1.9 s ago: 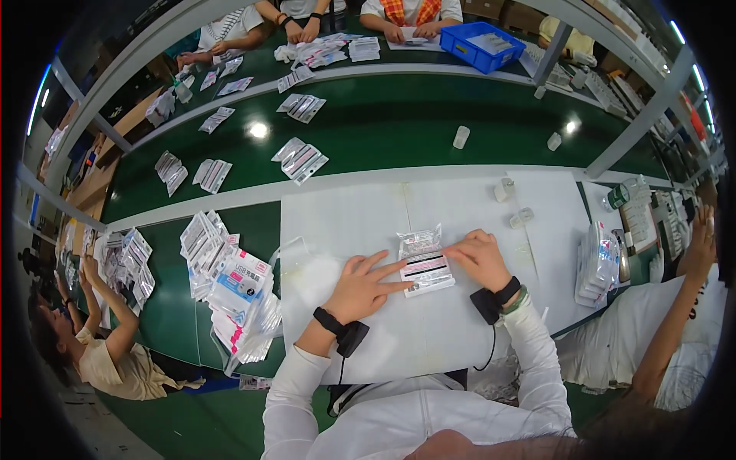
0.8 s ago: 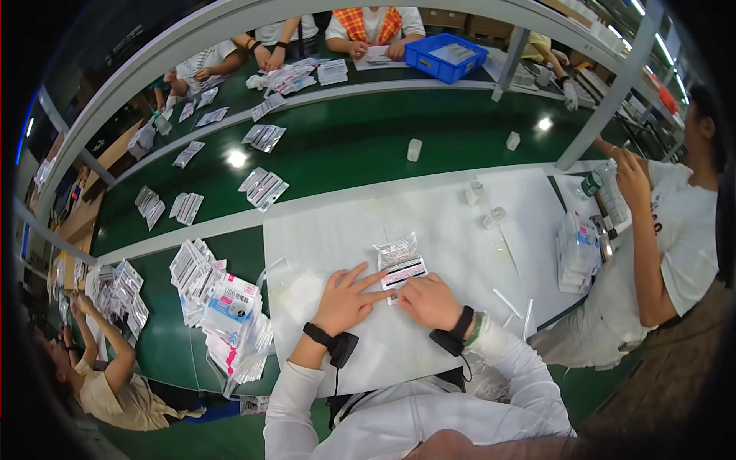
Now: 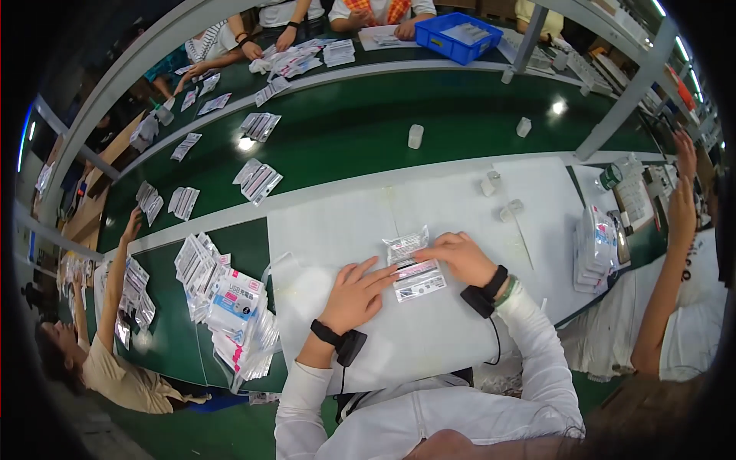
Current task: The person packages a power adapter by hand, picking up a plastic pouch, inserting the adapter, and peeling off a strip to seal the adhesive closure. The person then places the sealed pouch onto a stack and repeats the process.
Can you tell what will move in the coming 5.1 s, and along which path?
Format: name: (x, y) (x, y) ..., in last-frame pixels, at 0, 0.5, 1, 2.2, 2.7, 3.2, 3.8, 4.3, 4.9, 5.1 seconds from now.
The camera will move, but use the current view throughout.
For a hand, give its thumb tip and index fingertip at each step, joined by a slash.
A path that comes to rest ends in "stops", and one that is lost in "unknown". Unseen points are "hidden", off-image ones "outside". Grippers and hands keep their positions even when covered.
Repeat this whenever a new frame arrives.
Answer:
silver printed plastic pouch: (414, 264) (414, 262) (408, 265) (294, 166) stops
silver printed plastic pouch: hidden hidden hidden (415, 267) (410, 254) (407, 260) (416, 258) (411, 253) (410, 241) (409, 240)
white power adapter: (415, 137) (415, 137) (415, 137) (415, 137) (415, 137) (415, 137) (415, 137) (360, 160) (440, 263) hidden
left hand: (378, 296)/(396, 276) (393, 288)/(398, 273) (371, 291)/(375, 278) (372, 275)/(378, 257) (408, 278)/(409, 267) (390, 308)/(399, 299) (405, 270)/(416, 258) (403, 267)/(412, 251) (415, 256)/(419, 246) (414, 254)/(419, 242)
right hand: (448, 264)/(423, 256) (440, 275)/(428, 256) (438, 243)/(427, 220) (417, 253)/(403, 227) (428, 254)/(411, 234) (423, 287)/(402, 241) (384, 198)/(374, 178) (380, 181)/(369, 161) (426, 267)/(426, 247) (426, 244)/(428, 227)

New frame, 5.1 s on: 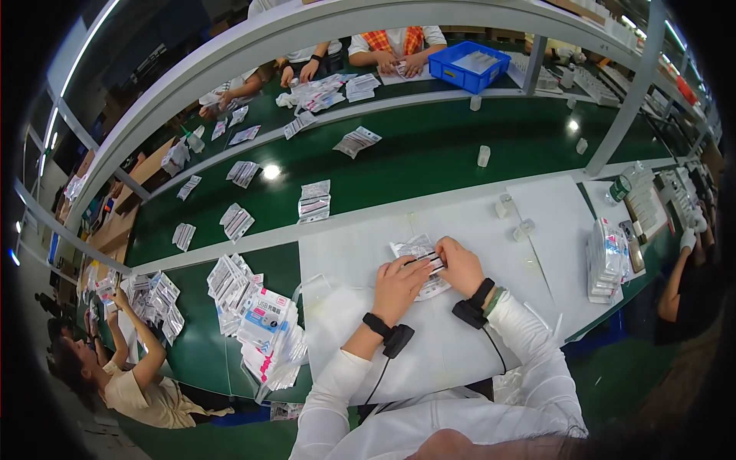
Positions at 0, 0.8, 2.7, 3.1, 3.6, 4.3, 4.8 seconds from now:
silver printed plastic pouch: (421, 266) (433, 263) (449, 251) (450, 252) (408, 178) stops
left hand: (425, 279)/(430, 268) (407, 288)/(411, 266) (400, 284)/(420, 268) (414, 285)/(421, 265) (405, 276)/(406, 267) (300, 316)/(291, 305) (392, 278)/(383, 262)
right hand: (438, 270)/(440, 253) (441, 284)/(434, 266) (487, 265)/(462, 255) (467, 273)/(455, 255) (473, 258)/(467, 247) (434, 220)/(428, 187) (419, 266)/(411, 254)

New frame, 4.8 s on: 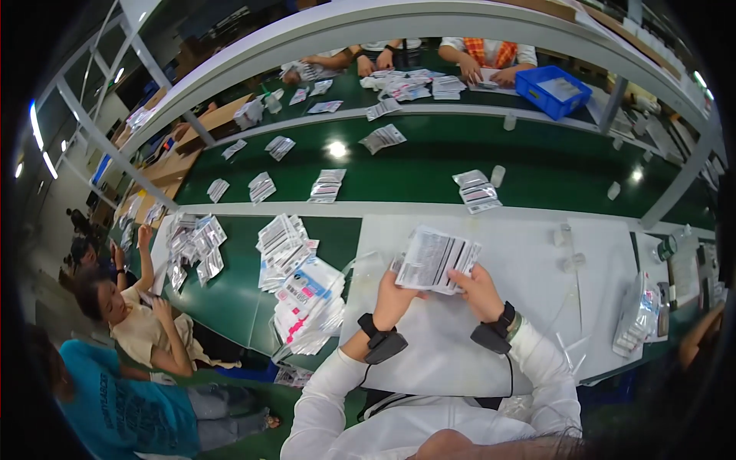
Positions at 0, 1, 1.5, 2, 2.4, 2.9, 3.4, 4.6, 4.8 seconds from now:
silver printed plastic pouch: hidden (314, 269) (379, 266) (483, 284) (479, 280) (481, 280) (485, 281) (497, 277) (493, 277)
silver printed plastic pouch: (438, 260) (411, 244) stops
white power adapter: (497, 176) (497, 176) (497, 176) (497, 176) (497, 176) (497, 176) (497, 176) (503, 291) (489, 317)
left hand: (421, 277)/(419, 259) (321, 284)/(313, 268) (362, 289)/(356, 271) (478, 302)/(487, 286) (478, 298)/(486, 280) (472, 316)/(478, 310) (481, 295)/(487, 287) (496, 287)/(499, 280) (494, 288)/(500, 282)
right hand: (451, 273)/(448, 260) (362, 271)/(369, 257) (403, 280)/(403, 255) (494, 269)/(485, 237) (492, 278)/(480, 262) (488, 299)/(473, 265) (491, 308)/(479, 259) (515, 296)/(514, 271) (512, 312)/(507, 295)

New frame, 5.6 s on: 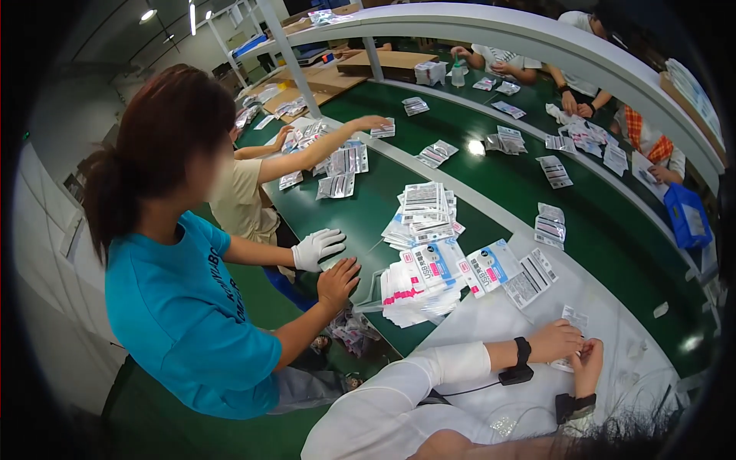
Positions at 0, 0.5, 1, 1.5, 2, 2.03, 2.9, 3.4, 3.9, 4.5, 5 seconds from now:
silver printed plastic pouch: (569, 337) (572, 339) (568, 347) (569, 354) (571, 348) (570, 350) (572, 354) (567, 352) stops
left hand: (568, 353)/(577, 348) (575, 343)/(580, 336) (575, 334)/(578, 324) (551, 353)/(556, 348) (531, 350)/(547, 345) (533, 349)/(547, 343) (547, 320)/(550, 318) (524, 332)/(541, 336) (517, 338)/(531, 346) (520, 343)/(532, 346) (518, 344)/(532, 347)
right hand: (573, 356)/(585, 347) (572, 355)/(579, 346) (567, 356)/(574, 342) (565, 377)/(574, 356) (555, 380)/(563, 362) (555, 379)/(563, 362) (547, 367)/(559, 351) (560, 365)/(563, 353) (538, 357)/(544, 352) (526, 354)/(537, 352) (537, 366)/(543, 366)

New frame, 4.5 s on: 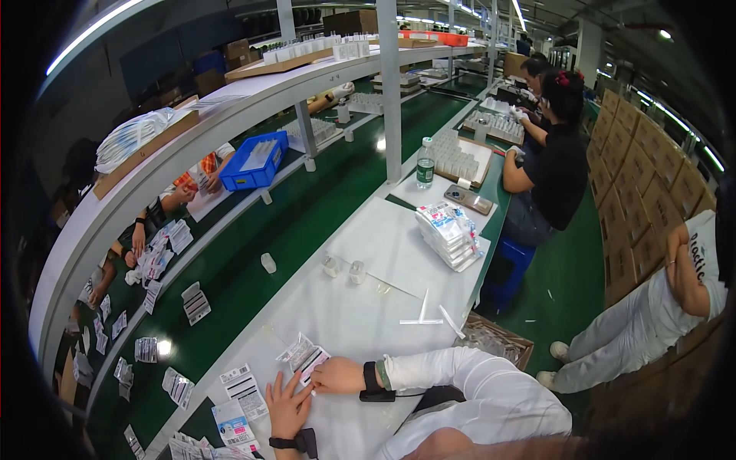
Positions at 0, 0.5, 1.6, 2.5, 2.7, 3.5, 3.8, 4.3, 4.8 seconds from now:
silver printed plastic pouch: (307, 362) (308, 362) (295, 361) (286, 365) (272, 333) (246, 293) stops
silver printed plastic pouch: (244, 392) (244, 392) (244, 392) (240, 390) (247, 389) (300, 354) stops
left hand: (309, 399)/(313, 386) (310, 401)/(314, 387) (319, 391)/(307, 376) (270, 391)/(256, 383) (270, 395)/(259, 390) (315, 369)/(310, 362) (312, 368)/(310, 364) (313, 396)/(315, 390) (310, 368)/(310, 355)
right hand: (321, 392)/(320, 380) (331, 383)/(333, 376) (343, 361)/(320, 355) (313, 344)/(290, 335) (295, 320)/(273, 309) (318, 350)/(301, 353) (313, 346)/(294, 348) (335, 375)/(288, 355) (279, 343)/(256, 316)

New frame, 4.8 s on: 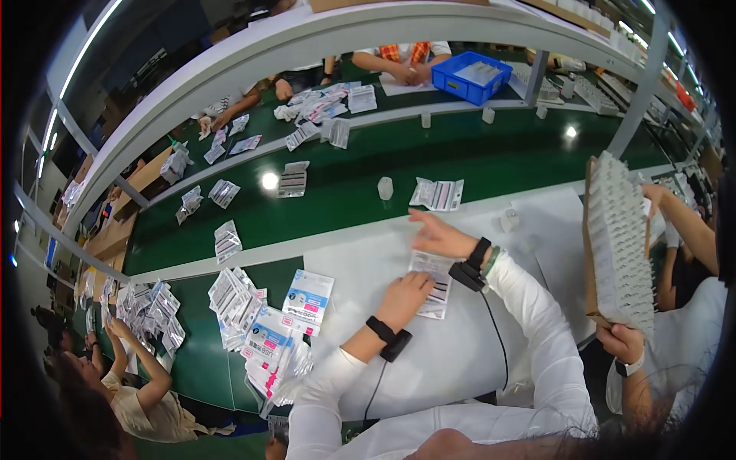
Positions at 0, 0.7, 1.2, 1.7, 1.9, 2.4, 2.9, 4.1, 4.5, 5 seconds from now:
silver printed plastic pouch: (429, 284) (427, 295) (419, 271) (411, 274) (424, 268) (429, 270) (432, 268) (432, 272) (437, 274) (442, 274)
white power adapter: (385, 187) (374, 215) (441, 281) (426, 291) (437, 292) (444, 289) (438, 295) hidden hidden hidden
left hand: (420, 294)/(429, 283) (414, 294)/(423, 287) (412, 284)/(416, 273) (409, 290)/(417, 277) (419, 284)/(427, 273) (425, 282)/(432, 273) (427, 279)/(431, 273) (431, 272)/(435, 263) (423, 266)/(423, 260) (406, 301)/(426, 284)
right hand: (414, 255)/(407, 215) (384, 224)/(375, 206) (442, 291)/(438, 269) (435, 301)/(425, 281) (445, 300)/(435, 281) (449, 299)/(441, 280) (443, 305)/(435, 289) (446, 281)/(446, 267) (444, 287)/(444, 272) (464, 292)/(453, 278)

